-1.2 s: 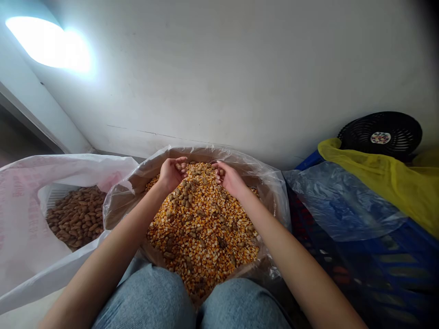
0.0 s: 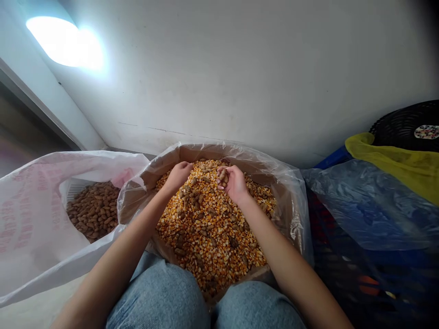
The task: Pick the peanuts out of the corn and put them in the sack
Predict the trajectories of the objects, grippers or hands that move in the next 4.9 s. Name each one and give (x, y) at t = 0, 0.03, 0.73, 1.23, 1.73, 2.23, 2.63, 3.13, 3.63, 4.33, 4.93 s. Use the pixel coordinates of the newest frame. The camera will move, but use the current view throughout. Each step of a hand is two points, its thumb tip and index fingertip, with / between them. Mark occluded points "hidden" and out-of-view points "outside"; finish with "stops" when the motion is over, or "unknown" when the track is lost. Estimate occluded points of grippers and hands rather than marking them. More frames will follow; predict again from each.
handful of peanuts in shells: (223, 178) (224, 179) (212, 181) (221, 189) (207, 198) (221, 188) (207, 198) (220, 193) (216, 196) (223, 193) (228, 190)
handful of peanuts in shells: (189, 174) (188, 174) (180, 166) (185, 178) (185, 180) (185, 182) (190, 190) (187, 188) (175, 179) hidden hidden
left hand: (194, 165)/(192, 170) (196, 168)/(193, 173) (183, 158)/(183, 160) (196, 163)/(195, 169) (201, 195)/(197, 194) (191, 170)/(192, 175) (196, 190)/(194, 191) (196, 190)/(194, 193) (178, 168)/(179, 172) (188, 187)/(183, 188) (193, 177)/(189, 184)
right hand: (225, 165)/(220, 172) (225, 164)/(220, 171) (205, 182)/(208, 181) (214, 176)/(213, 183) (202, 203)/(202, 200) (221, 176)/(215, 180) (202, 199)/(198, 195) (213, 182)/(211, 185) (211, 182)/(207, 190) (197, 211)/(198, 206) (229, 176)/(224, 180)

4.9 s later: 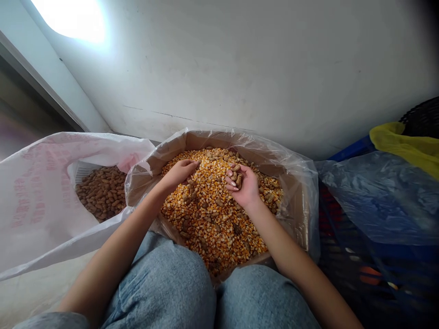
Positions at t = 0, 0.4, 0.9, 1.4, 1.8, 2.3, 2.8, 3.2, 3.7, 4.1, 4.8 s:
handful of peanuts in shells: (236, 177) (232, 181) (231, 182) (230, 183) (233, 181) (228, 185) (227, 185) (226, 188) (225, 189) (226, 190) (224, 184)
handful of peanuts in shells: hidden (181, 158) (181, 162) (180, 165) (180, 168) (180, 171) (179, 172) (181, 175) (184, 180) (187, 184) hidden
left hand: (201, 163)/(196, 170) (183, 147)/(189, 149) (183, 150)/(187, 155) (185, 176)/(181, 180) (189, 178)/(186, 180) (185, 158)/(187, 160) (187, 159)/(188, 166) (193, 179)/(190, 181) (198, 187)/(193, 184) (201, 172)/(198, 178) (98, 178)/(92, 169)
right hand: (238, 163)/(233, 168) (229, 165)/(227, 174) (219, 182)/(216, 175) (224, 170)/(221, 171) (231, 167)/(229, 171) (222, 171)/(218, 173) (222, 172)/(217, 173) (218, 175)/(214, 176) (217, 176)/(212, 177) (219, 172)/(216, 183) (218, 171)/(219, 176)

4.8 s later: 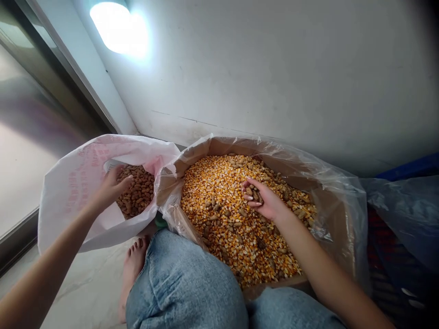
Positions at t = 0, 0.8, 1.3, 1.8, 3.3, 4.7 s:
handful of peanuts in shells: hidden hidden hidden hidden (277, 218) (292, 208)
left hand: (132, 176)/(127, 167) (162, 195)/(165, 185) (212, 203)/(211, 202) (221, 194)/(218, 192) (225, 220)/(214, 212) (226, 217)/(225, 214)
right hand: (246, 179)/(247, 184) (234, 186)/(231, 186) (245, 215)/(241, 211) (230, 215)/(229, 211) (267, 202)/(261, 202) (290, 193)/(288, 203)

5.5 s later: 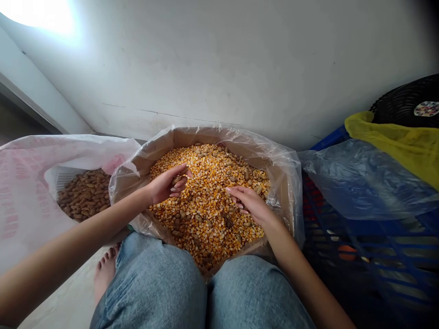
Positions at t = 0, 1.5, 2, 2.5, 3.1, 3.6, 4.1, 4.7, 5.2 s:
handful of peanuts in shells: (239, 202) (245, 194) (234, 194) (224, 195) (217, 206) (213, 214) (228, 200) (221, 201) (216, 202)
handful of peanuts in shells: (178, 182) (179, 185) (179, 184) (178, 183) hidden hidden (173, 188) (173, 196) (172, 203)
left hand: (186, 166)/(190, 176) (191, 176)/(190, 183) (185, 216)/(185, 217) (188, 176)/(188, 184) (187, 214)/(182, 213) (179, 215)/(183, 214) (184, 183)/(190, 188) (183, 223)/(180, 224) (188, 197)/(189, 203)
right hand: (228, 189)/(231, 196) (243, 178)/(245, 189) (202, 224)/(197, 220) (220, 184)/(214, 189) (210, 227)/(205, 219) (207, 219)/(207, 217) (221, 187)/(216, 192) (192, 224)/(193, 224) (203, 189)/(200, 196)

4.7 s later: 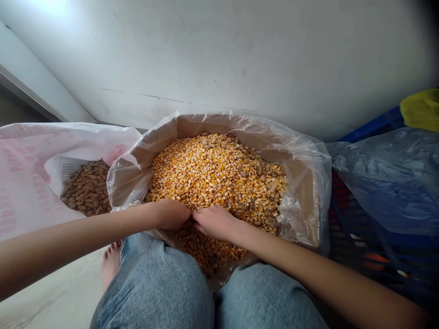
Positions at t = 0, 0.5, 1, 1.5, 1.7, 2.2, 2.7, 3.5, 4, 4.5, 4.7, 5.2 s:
handful of peanuts in shells: (230, 200) (224, 200) (224, 194) (61, 184) hidden hidden hidden hidden hidden hidden hidden hidden
handful of peanuts in shells: (174, 194) (174, 201) (81, 159) hidden hidden hidden hidden hidden hidden hidden hidden hidden
left hand: (187, 221)/(184, 222) (193, 195)/(194, 202) (87, 146)/(98, 154) (9, 170)/(26, 166) (24, 179)/(37, 172) (157, 178)/(161, 182) (157, 188)/(157, 189) (175, 156)/(177, 160) (207, 147)/(208, 146) (198, 132)/(199, 138) (206, 142)/(203, 141) (196, 127)/(197, 135)
right hand: (196, 222)/(198, 221) (210, 186)/(205, 194) (215, 177)/(211, 185) (59, 130)/(68, 146) (124, 161)/(126, 166) (186, 199)/(182, 197) (182, 198)/(183, 197) (259, 132)/(256, 140) (240, 158)/(236, 157) (247, 145)/(250, 154) (238, 171)/(241, 165) (244, 151)/(241, 154)

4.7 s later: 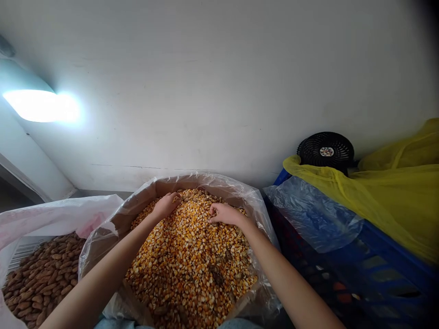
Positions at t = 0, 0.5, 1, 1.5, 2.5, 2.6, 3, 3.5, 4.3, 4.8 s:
handful of peanuts in shells: hidden hidden hidden hidden hidden hidden (224, 196) (224, 196) (225, 198) (215, 217)
left hand: (181, 200)/(180, 198) (172, 189)/(173, 194) (187, 188)/(185, 193) (188, 198)/(184, 200) (189, 194)/(185, 194) (189, 194)/(187, 194) (179, 180)/(178, 185) (185, 192)/(180, 193) (179, 178)/(182, 180) (198, 199)/(196, 198)
right hand: (209, 222)/(212, 216) (209, 204)/(208, 207) (211, 203)/(217, 209) (210, 201)/(213, 204) (215, 210)/(214, 210) (213, 207)/(213, 209) (226, 188)/(222, 190) (218, 203)/(220, 206) (222, 187)/(221, 193) (214, 224)/(214, 222)

